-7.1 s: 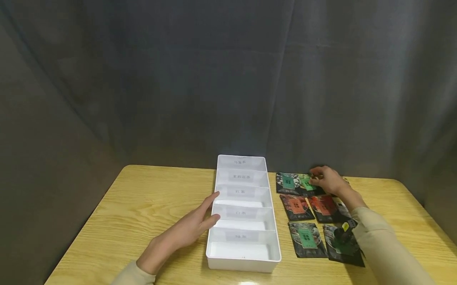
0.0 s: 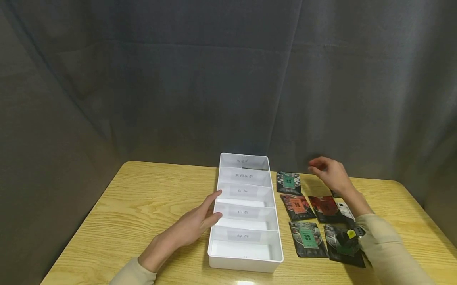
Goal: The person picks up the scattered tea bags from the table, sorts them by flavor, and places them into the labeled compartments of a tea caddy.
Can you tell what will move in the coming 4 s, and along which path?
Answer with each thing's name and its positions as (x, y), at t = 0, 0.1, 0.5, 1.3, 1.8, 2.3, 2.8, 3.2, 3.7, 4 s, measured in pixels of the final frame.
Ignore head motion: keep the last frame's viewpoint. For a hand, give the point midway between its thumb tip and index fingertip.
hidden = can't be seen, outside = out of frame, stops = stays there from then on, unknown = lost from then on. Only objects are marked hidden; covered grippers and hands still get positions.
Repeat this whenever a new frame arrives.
light green and black tea bag: hidden hidden (338, 188) (338, 188) (340, 186) (340, 186) (338, 179) (331, 171) (317, 161) (306, 158)
right hand: (306, 165) (308, 166) (317, 169) (332, 174) (335, 177) (337, 177) (337, 171) (331, 163) (319, 155) (310, 153)

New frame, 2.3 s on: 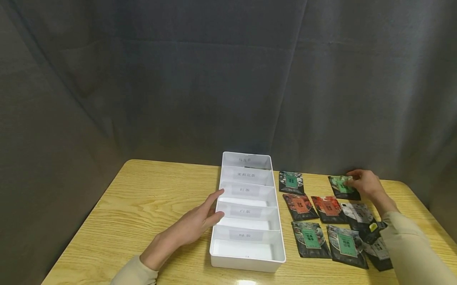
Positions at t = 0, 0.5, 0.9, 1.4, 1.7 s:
light green and black tea bag: (343, 186) (341, 179) (335, 171) (320, 161) (309, 158)
right hand: (340, 177) (340, 171) (334, 163) (322, 155) (313, 153)

